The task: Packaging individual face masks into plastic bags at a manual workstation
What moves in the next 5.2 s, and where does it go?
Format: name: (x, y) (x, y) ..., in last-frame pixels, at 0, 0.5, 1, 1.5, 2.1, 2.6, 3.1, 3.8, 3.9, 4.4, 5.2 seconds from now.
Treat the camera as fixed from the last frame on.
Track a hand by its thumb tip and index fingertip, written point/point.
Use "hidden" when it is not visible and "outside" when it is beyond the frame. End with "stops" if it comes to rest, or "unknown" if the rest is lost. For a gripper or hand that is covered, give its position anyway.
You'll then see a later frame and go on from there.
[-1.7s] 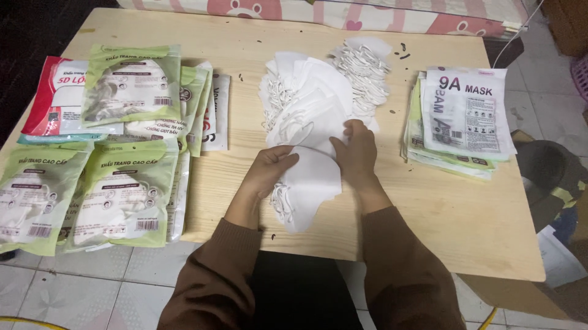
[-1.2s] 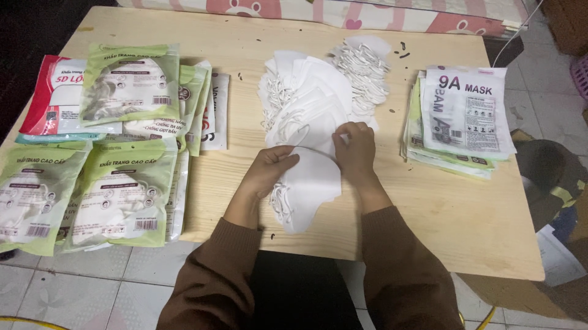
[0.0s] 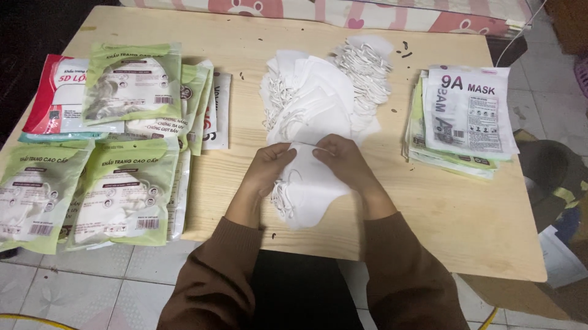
white folded face mask: hidden hidden (324, 130) (330, 126) (319, 168) (312, 177) hidden hidden hidden hidden hidden
white folded face mask: hidden hidden hidden hidden hidden hidden (325, 159) (310, 179) hidden hidden hidden
left hand: (298, 150)/(301, 145) (303, 155)/(304, 148) (301, 155)/(303, 147) (301, 155)/(304, 147) (299, 153)/(300, 146) (296, 148)/(299, 144) (295, 150)/(299, 146) (299, 158)/(298, 133) (299, 156)/(301, 136) (304, 169)/(311, 155) (305, 170)/(314, 157)
right hand: (316, 153)/(316, 149) (308, 153)/(310, 150) (337, 139)/(350, 125) (363, 117)/(367, 121) (332, 148)/(332, 132) (327, 151)/(326, 140) (340, 139)/(341, 130) (322, 140)/(324, 139) (339, 127)/(344, 130) (335, 141)/(347, 127) (335, 142)/(348, 122)

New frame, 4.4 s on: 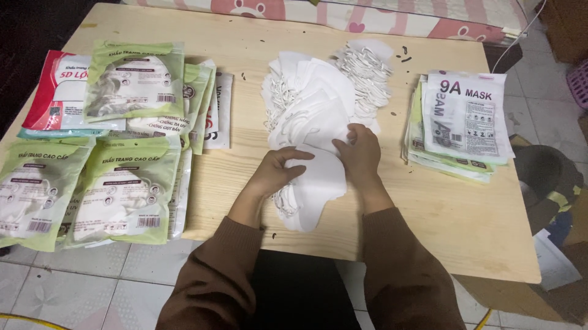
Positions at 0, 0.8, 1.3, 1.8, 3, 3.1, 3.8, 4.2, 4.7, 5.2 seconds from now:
stack of white face masks: (310, 186) (310, 188) (309, 187) (304, 184) (307, 183) (308, 183) (306, 182) (307, 180) (302, 174) (295, 174)
white folded face mask: (325, 130) (325, 130) (328, 132) (344, 154) hidden hidden hidden hidden hidden hidden
white folded face mask: hidden hidden hidden hidden (321, 132) (327, 127) (312, 176) hidden hidden hidden
left hand: (305, 169)/(312, 155) (306, 170)/(315, 157) (306, 171)/(313, 159) (300, 161)/(307, 151) (299, 155)/(301, 153) (299, 155)/(300, 153) (294, 145)/(301, 143) (300, 149)/(303, 146) (282, 141)/(285, 136) (278, 139)/(280, 136)
right hand: (335, 142)/(347, 129) (335, 143)/(348, 124) (351, 122)/(352, 124) (362, 131)/(363, 124) (342, 132)/(348, 128) (360, 120)/(358, 123) (325, 151)/(325, 144) (321, 153)/(321, 147) (319, 156)/(319, 143) (331, 142)/(347, 130)

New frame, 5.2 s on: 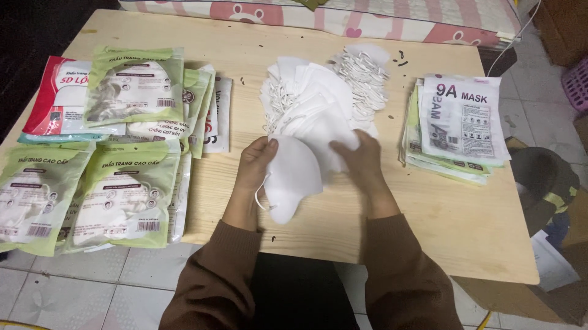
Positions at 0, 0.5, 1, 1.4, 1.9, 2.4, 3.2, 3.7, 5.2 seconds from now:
stack of white face masks: (292, 177) (294, 174) (284, 171) (246, 166) (247, 166) (241, 165) (277, 170) (297, 179) (303, 184)
white folded face mask: hidden hidden (314, 177) (314, 177) (293, 175) (280, 179) (331, 161) (350, 155) hidden
left hand: (276, 143)/(278, 140) (273, 141)/(276, 138) (267, 139)/(270, 137) (230, 136)/(236, 131) (231, 135)/(235, 132) (227, 128)/(231, 130) (259, 136)/(264, 135) (288, 150)/(292, 147) (295, 156)/(300, 153)
right hand: (328, 145)/(344, 134) (340, 140)/(356, 120) (341, 137)/(347, 129) (282, 200)/(282, 183) (290, 193)/(281, 187) (283, 175)/(277, 170) (351, 132)/(364, 122) (368, 132)/(372, 130) (340, 141)/(359, 127)

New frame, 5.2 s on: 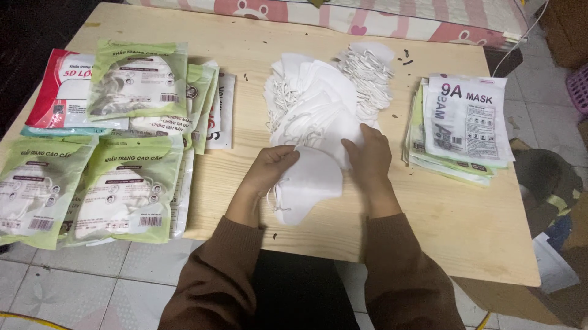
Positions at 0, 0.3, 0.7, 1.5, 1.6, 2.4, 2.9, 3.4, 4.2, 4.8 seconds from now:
white folded face mask: (335, 138) (335, 138) (355, 147) (308, 178) hidden hidden hidden hidden hidden hidden
white folded face mask: hidden hidden hidden hidden hidden (319, 161) (306, 181) hidden hidden hidden
white folded face mask: hidden hidden hidden hidden hidden hidden hidden (333, 136) (342, 137) (310, 181)
left hand: (299, 154)/(304, 151) (299, 155)/(304, 151) (295, 151)/(300, 149) (291, 149)/(299, 146) (291, 148)/(298, 147) (286, 148)/(291, 146) (297, 149)/(301, 145) (296, 153)/(300, 147) (298, 155)/(301, 149) (294, 147)/(300, 144)
right hand: (345, 140)/(364, 126) (352, 136)/(363, 126) (386, 122)/(389, 126) (316, 155)/(320, 147) (317, 155)/(321, 147) (342, 137)/(345, 134) (314, 153)/(317, 148) (344, 142)/(363, 130) (363, 129)/(374, 124) (313, 161)/(316, 155)

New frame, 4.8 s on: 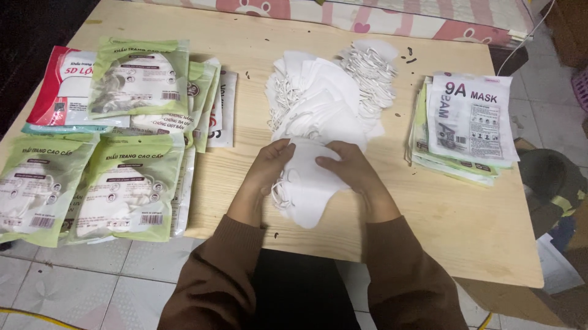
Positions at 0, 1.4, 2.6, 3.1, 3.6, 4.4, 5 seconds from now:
white folded face mask: hidden (335, 136) (313, 174) hidden hidden hidden hidden
right hand: (314, 160)/(317, 154) (351, 133)/(357, 125) (339, 135)/(339, 133) (346, 143)/(365, 124) (344, 145)/(359, 133) (341, 143)/(354, 130) (367, 125)/(377, 123)

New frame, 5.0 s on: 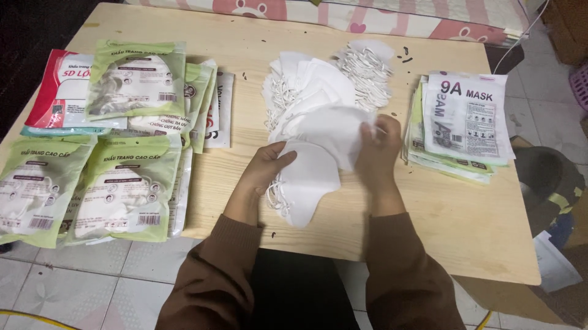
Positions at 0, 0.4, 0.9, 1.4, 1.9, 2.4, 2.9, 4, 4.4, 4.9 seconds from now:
stack of white face masks: (305, 182) (298, 186) (303, 181) (305, 179) (305, 179) (305, 179) (303, 181) (278, 166) (303, 171) (301, 178)
white folded face mask: (336, 133) (322, 168) (308, 179) hidden hidden hidden hidden hidden hidden hidden
white folded face mask: hidden hidden hidden hidden (327, 133) (337, 134) (314, 175) hidden hidden hidden
white folded face mask: hidden hidden hidden hidden hidden hidden hidden (327, 151) (368, 135) (306, 162)
left hand: (297, 154)/(299, 144) (295, 151)/(298, 143) (300, 155)/(300, 144) (297, 154)/(297, 143) (297, 155)/(298, 143) (297, 154)/(297, 142) (294, 149)/(296, 142) (268, 139)/(272, 126) (288, 144)/(288, 135) (296, 150)/(291, 135)
right hand: (365, 125)/(374, 123) (334, 149)/(338, 140) (308, 165)/(312, 153) (338, 146)/(355, 130) (345, 137)/(349, 134) (363, 122)/(367, 129) (322, 150)/(330, 144) (351, 133)/(354, 132) (395, 115)/(392, 119) (328, 140)/(328, 134)

